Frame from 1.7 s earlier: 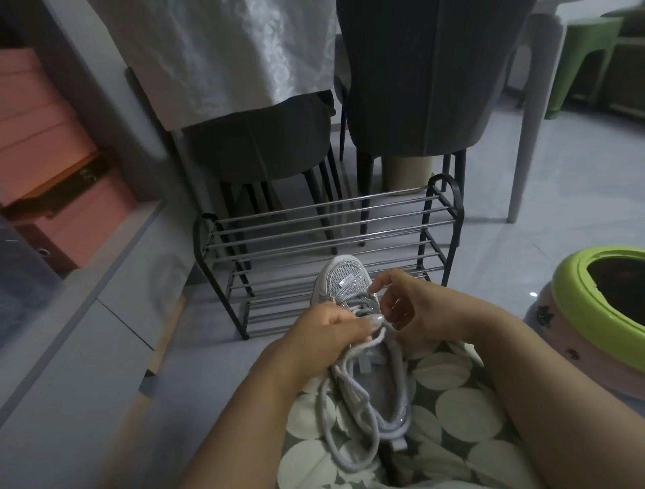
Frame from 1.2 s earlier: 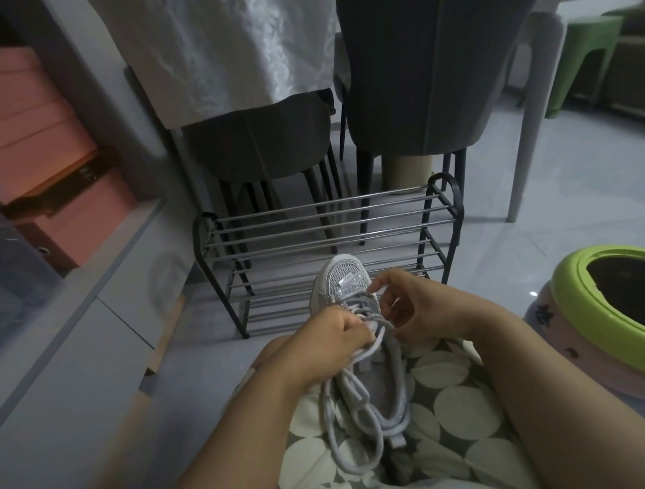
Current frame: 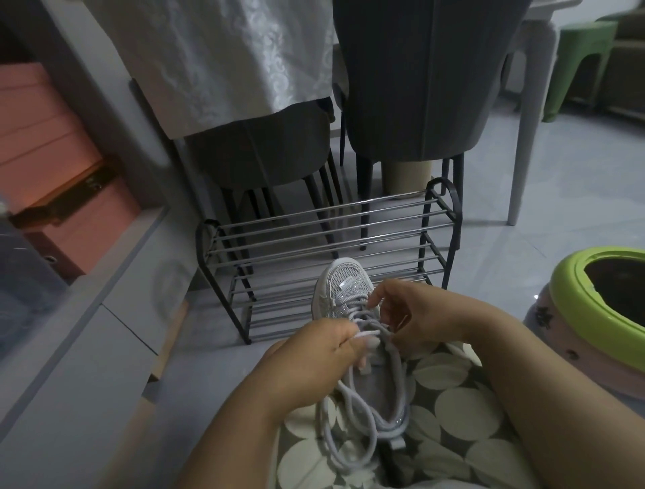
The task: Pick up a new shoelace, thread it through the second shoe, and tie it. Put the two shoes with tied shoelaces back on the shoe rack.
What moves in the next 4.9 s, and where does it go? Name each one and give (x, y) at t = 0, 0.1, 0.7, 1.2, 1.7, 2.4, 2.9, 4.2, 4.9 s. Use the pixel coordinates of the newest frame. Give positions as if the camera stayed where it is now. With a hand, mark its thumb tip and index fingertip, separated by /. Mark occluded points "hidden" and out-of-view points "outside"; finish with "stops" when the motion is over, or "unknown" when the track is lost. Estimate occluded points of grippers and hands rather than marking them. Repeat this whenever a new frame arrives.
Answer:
white sneaker (left foot): (363, 350) (364, 350) (365, 349) (365, 349) (365, 349) (365, 349) (362, 350) (343, 311) (332, 342)
white shoelace: (359, 353) (361, 350) (359, 339) (365, 312) (370, 340) (369, 352) (362, 337) (339, 289) (330, 329)
left hand: (380, 335)/(365, 365) (376, 322)/(361, 358) (341, 266)/(354, 279) (332, 282)/(347, 306) (363, 358)/(365, 358) (371, 353)/(361, 353) (369, 345)/(339, 331) (327, 281)/(322, 293) (319, 327)/(318, 325)
right hand: (388, 345)/(366, 308) (387, 345)/(365, 308) (355, 359)/(365, 359) (396, 302)/(394, 308) (376, 331)/(386, 336) (381, 365)/(386, 349) (375, 350)/(381, 327) (353, 273)/(359, 277) (372, 303)/(381, 313)

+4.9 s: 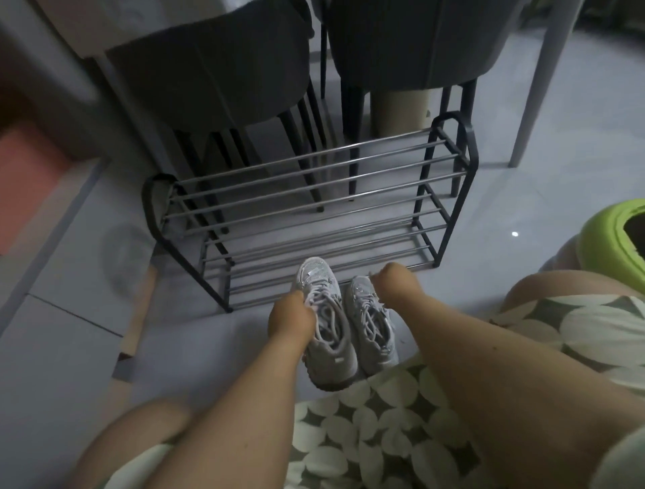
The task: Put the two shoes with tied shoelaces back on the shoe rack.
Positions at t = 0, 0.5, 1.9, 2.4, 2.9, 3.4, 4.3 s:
white sneaker (left foot): (324, 323) (328, 327) (333, 333) (340, 325) (349, 318) (337, 282) (299, 164)
white sneaker (right foot): (370, 325) (370, 325) (371, 331) (376, 323) (390, 312) (390, 275) (345, 148)
white shoelace: (321, 305) (327, 314) (335, 325) (342, 315) (350, 301) (340, 262) (296, 138)
left hand: (308, 305)/(308, 301) (316, 315)/(316, 311) (321, 319)/(334, 333) (336, 303)/(351, 327) (343, 292)/(359, 313) (322, 259)/(319, 263) (300, 139)/(306, 155)
right hand: (370, 273)/(379, 283) (385, 291)/(393, 301) (372, 306)/(380, 329) (373, 300)/(384, 311) (392, 282)/(407, 294) (400, 244)/(405, 247) (332, 133)/(341, 130)

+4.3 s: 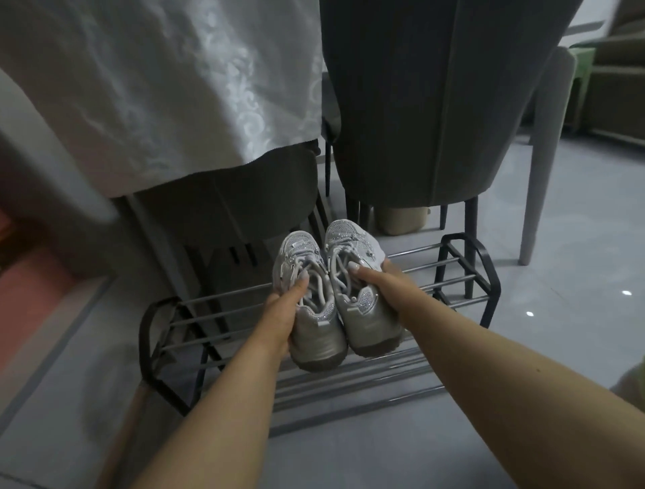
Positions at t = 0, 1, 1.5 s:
left hand: (312, 277)/(318, 286) (292, 259)/(305, 276) (291, 254)/(289, 279)
right hand: (346, 271)/(354, 260) (357, 253)/(360, 274) (374, 231)/(375, 251)

